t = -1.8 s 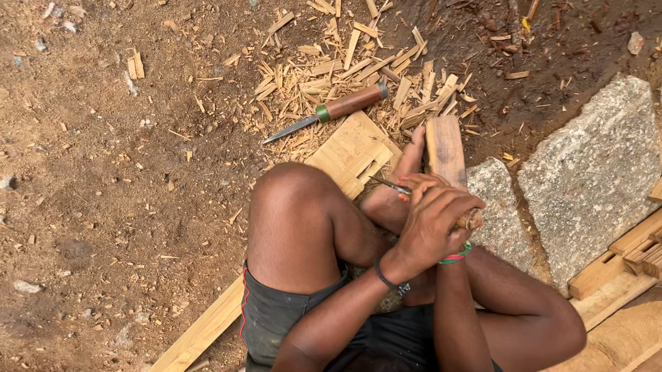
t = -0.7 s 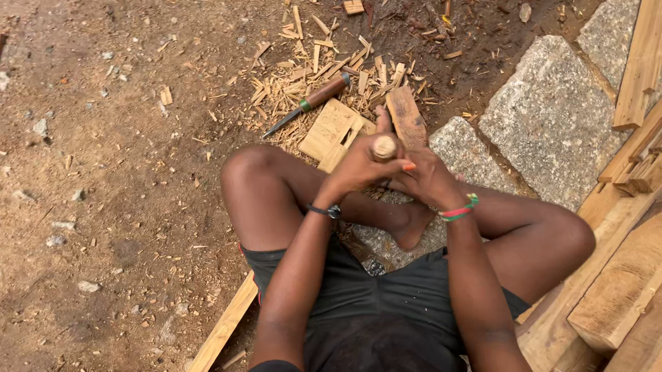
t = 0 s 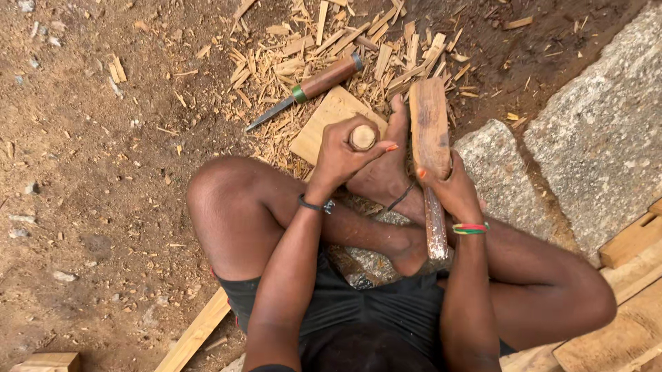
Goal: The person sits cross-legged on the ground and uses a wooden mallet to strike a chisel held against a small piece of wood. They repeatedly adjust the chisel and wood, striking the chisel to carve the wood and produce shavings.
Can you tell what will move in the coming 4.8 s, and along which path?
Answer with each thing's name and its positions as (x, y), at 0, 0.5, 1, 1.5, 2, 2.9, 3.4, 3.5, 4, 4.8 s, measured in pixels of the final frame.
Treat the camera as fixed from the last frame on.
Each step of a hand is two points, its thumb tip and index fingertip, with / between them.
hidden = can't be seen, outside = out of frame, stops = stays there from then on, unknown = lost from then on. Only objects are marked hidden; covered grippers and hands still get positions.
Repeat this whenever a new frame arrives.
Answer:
wooden mallet: (430, 150) (449, 141) (572, 233) (582, 243) (595, 267) (603, 301) (575, 276) (581, 263) (558, 209) (519, 162)
wide chisel with wooden handle: (361, 139) (342, 129) (349, 131) (367, 147) (363, 140) (355, 125) (347, 134) (345, 130) (355, 130) (356, 122)
left hand: (390, 143)/(374, 135) (375, 131)/(363, 132) (376, 132)/(364, 133) (387, 145)/(375, 141) (387, 142)/(375, 140) (383, 134)/(371, 131) (376, 139)/(364, 138) (374, 135)/(363, 135) (380, 135)/(367, 133) (384, 131)/(371, 126)
right hand: (420, 170)/(448, 147) (447, 170)/(460, 150) (492, 288)/(490, 220) (477, 254)/(526, 241) (493, 271)/(562, 282) (492, 281)/(582, 324) (460, 273)/(539, 280) (459, 269)/(531, 270) (455, 249)/(485, 231) (438, 232)/(484, 209)

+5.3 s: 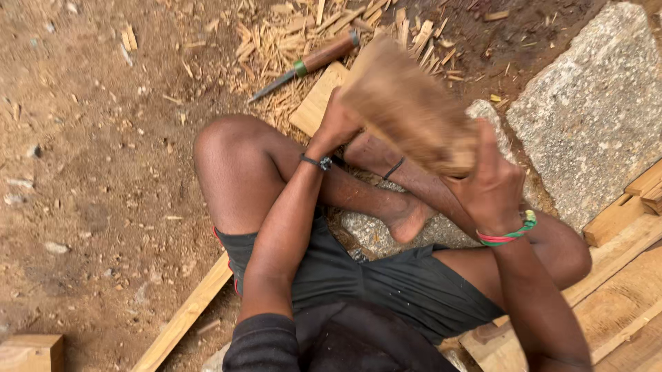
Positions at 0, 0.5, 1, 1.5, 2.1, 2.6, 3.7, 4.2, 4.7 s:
wooden mallet: (419, 119) (428, 87) (438, 81) (413, 113) (410, 112) (410, 115) (494, 121) (458, 130) (457, 130)
wide chisel with wooden handle: (363, 102) (362, 109) (359, 111) hidden hidden hidden (321, 32) (351, 82) (333, 91)
left hand: (383, 108)/(375, 98) (386, 119)/(373, 110) (380, 120)/(371, 111) (378, 130)/(369, 115) (379, 131)/(377, 102) (374, 126)/(373, 102) (350, 42)/(335, 30) (379, 83)/(367, 74) (365, 92)/(356, 93)
right hand: (439, 169)/(493, 122) (448, 153)/(510, 95) (460, 148)/(512, 103) (446, 160)/(497, 106) (448, 159)/(475, 100) (442, 165)/(477, 114) (499, 169)/(530, 138) (462, 166)/(490, 137) (389, 114)/(389, 98)

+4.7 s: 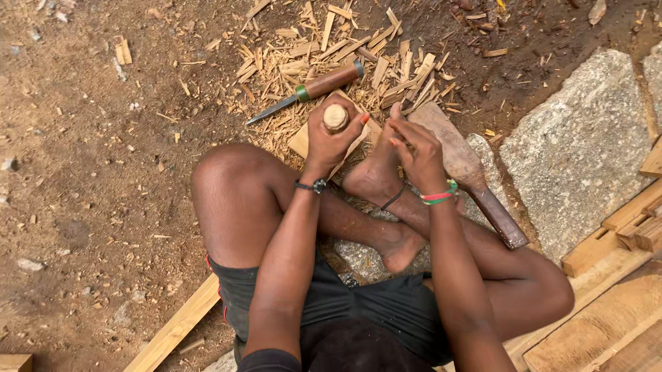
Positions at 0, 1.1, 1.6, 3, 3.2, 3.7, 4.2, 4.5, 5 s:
wide chisel with wooden handle: (335, 118) (331, 130) (334, 129) (379, 155) (384, 148) (383, 143) (374, 150) (347, 146) (388, 175)
left hand: (369, 120)/(359, 120) (355, 124)/(348, 127) (358, 125)/(351, 129) (413, 156)/(403, 141) (416, 154)/(406, 139) (410, 145)/(400, 137) (398, 150)/(386, 144) (395, 155)/(389, 143) (423, 206)/(420, 203)
right hand: (391, 139)/(392, 123) (364, 132)/(358, 124) (399, 118)/(393, 113) (364, 118)/(372, 119) (451, 93)/(413, 80) (418, 93)/(395, 98) (400, 125)/(384, 121) (348, 143)/(359, 136) (428, 207)/(414, 199)

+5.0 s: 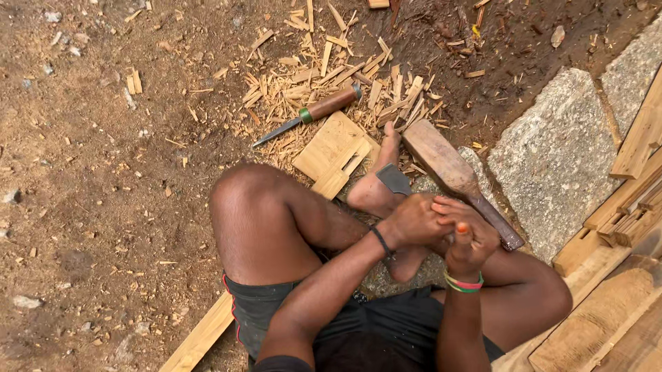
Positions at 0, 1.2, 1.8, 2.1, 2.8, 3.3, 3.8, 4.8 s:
wide chisel with wooden handle: (412, 196) (397, 185) (434, 245) (527, 276) (469, 251) (518, 258) (535, 257) hidden
long wooden plank with mortise slot: (212, 327) (212, 327) (212, 327) (212, 327) (231, 296) (240, 344) (234, 319) (235, 318)
left hand: (443, 225)/(440, 222) (427, 202)/(426, 199) (442, 347)/(431, 284) (203, 266)/(166, 254) (252, 233)/(245, 229) (259, 230)/(249, 214) (252, 226)/(237, 210) (236, 233)/(222, 223)
right hand: (459, 220)/(441, 216) (445, 202)/(431, 200) (455, 284)/(435, 267) (496, 308)/(469, 289) (447, 284)/(439, 277) (486, 273)/(472, 272) (503, 280)/(487, 281) (497, 224)/(496, 226)

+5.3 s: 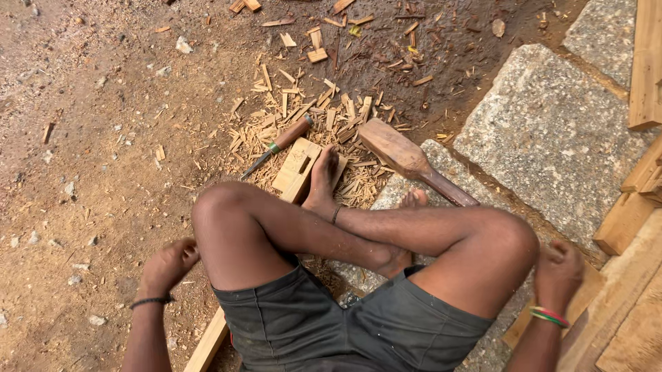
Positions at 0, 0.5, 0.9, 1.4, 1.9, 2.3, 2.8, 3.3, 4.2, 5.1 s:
wooden mallet: (403, 154) (404, 162) (407, 164) (412, 168) (410, 173) (413, 165) (518, 126) (461, 163) (521, 206) (482, 156)
narrow chisel with green ring: (281, 144) (300, 134) (305, 136) (267, 107) (299, 116) (321, 136) (301, 133) (334, 143) (341, 130) (332, 144)
left hand: (202, 252)/(195, 248) (300, 134)/(290, 115) (301, 146)/(296, 130) (291, 101)/(269, 86) (320, 125)/(292, 96) (333, 149)/(331, 125) (317, 141)/(311, 137) (343, 152)/(340, 140) (349, 139)/(344, 121) (339, 161)/(336, 140)
right hand: (541, 250)/(549, 244) (421, 206)/(439, 186) (433, 205)/(451, 190) (439, 209)/(457, 196) (438, 212)/(456, 202) (441, 203)/(456, 194) (444, 186)/(460, 184) (413, 232)/(434, 231) (436, 228)/(462, 232) (417, 234)/(433, 233)

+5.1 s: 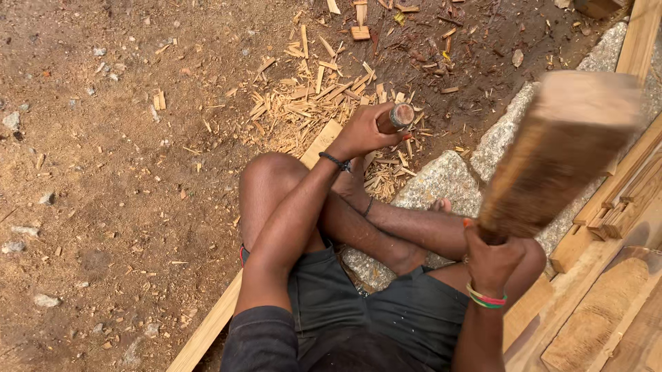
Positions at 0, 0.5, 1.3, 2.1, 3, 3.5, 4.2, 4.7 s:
wooden mallet: (553, 160) (566, 198) (588, 260) (594, 271) (605, 255) (454, 109) (607, 178) (556, 133)
narrow chisel with green ring: (391, 121) (398, 122) (374, 108) (392, 135) (386, 127) (386, 121) (394, 116) (391, 118)
left hand: (409, 141)/(404, 119) (409, 143)/(401, 128) (393, 127)/(384, 118) (401, 156)/(405, 132) (401, 150)/(402, 125) (404, 145)/(407, 118) (404, 138)/(405, 111) (402, 139)/(405, 111)
right hand: (475, 216)/(489, 217) (544, 211)/(577, 214) (498, 245)/(518, 246) (517, 224)/(544, 227) (566, 228)/(581, 228) (449, 191)/(469, 182) (548, 194)/(575, 189) (460, 202)/(472, 201)

